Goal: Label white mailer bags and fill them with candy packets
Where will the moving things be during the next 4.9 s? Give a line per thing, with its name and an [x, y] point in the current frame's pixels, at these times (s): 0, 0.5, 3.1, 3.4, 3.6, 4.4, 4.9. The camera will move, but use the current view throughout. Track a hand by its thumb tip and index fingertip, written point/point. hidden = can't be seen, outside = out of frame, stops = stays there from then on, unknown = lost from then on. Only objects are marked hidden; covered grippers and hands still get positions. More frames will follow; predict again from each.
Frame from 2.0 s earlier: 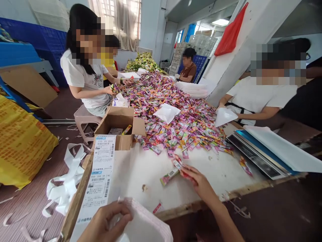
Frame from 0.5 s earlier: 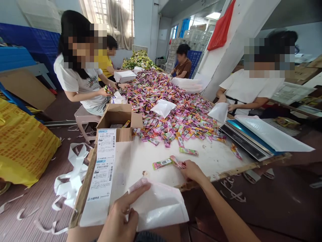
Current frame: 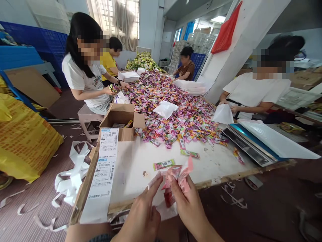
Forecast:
white bubble mailer bag: [162, 202] [161, 205] hidden hidden [156, 189] [151, 224] [142, 210]
bunch of red candy packets: [176, 182] [158, 193] hidden hidden [153, 181] hidden hidden
bunch of orange and pink candy packets: hidden hidden [160, 125] [168, 116] [175, 134] [147, 202] [140, 193]
right hand: [170, 180]/[167, 177] [158, 203]/[152, 181] [160, 125]/[159, 124] [166, 119]/[165, 118] [167, 132]/[163, 131] [152, 223]/[141, 198] [144, 197]/[138, 190]

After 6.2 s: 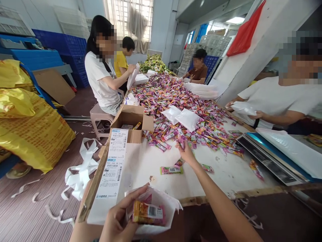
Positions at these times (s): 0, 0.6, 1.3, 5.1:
white bubble mailer bag: [157, 212] [157, 216] [149, 216] hidden
bunch of purple candy packets: [181, 143] [159, 142] [139, 211] hidden
left hand: [143, 212]/[148, 189] [144, 210]/[150, 187] [138, 220]/[142, 181] unknown
right hand: [180, 146]/[178, 144] [159, 146]/[160, 145] [142, 223]/[134, 209] [203, 121]/[205, 121]

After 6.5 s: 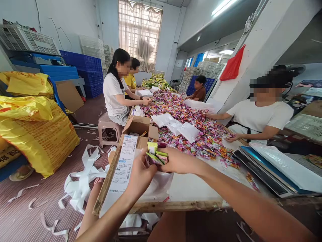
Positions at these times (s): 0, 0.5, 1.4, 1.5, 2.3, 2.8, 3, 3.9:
white bubble mailer bag: [157, 183] [155, 176] [159, 175] [158, 177] [171, 195] [170, 194] [164, 195] [159, 196]
bunch of green candy packets: [156, 154] [165, 150] hidden hidden hidden hidden hidden hidden
left hand: [154, 168]/[160, 148] [158, 154]/[160, 138] [157, 156]/[167, 143] [159, 154]/[169, 142] [153, 211]/[153, 236] [162, 210]/[158, 225] [148, 211]/[142, 225] [140, 208]/[139, 223]
right hand: [159, 169]/[154, 160] [169, 152]/[170, 145] unknown

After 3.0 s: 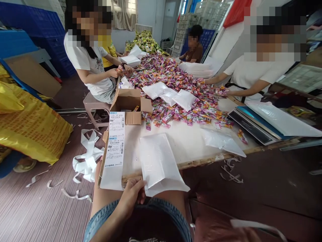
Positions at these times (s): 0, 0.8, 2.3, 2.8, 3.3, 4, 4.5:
white bubble mailer bag: [161, 165] [156, 166] [153, 151] stops
strip of shipping labels: [115, 146] [115, 146] [116, 148] [122, 152] [108, 144] [116, 149] [132, 150]
single shipping label: [115, 151] [115, 151] [113, 157] [122, 171] [131, 163] [145, 153] [147, 152]
left hand: [147, 179]/[143, 190] [139, 179]/[140, 190] [109, 148]/[114, 141] [115, 149]/[120, 147] [98, 152]/[101, 143] [112, 149]/[113, 143] [142, 157]/[139, 166]

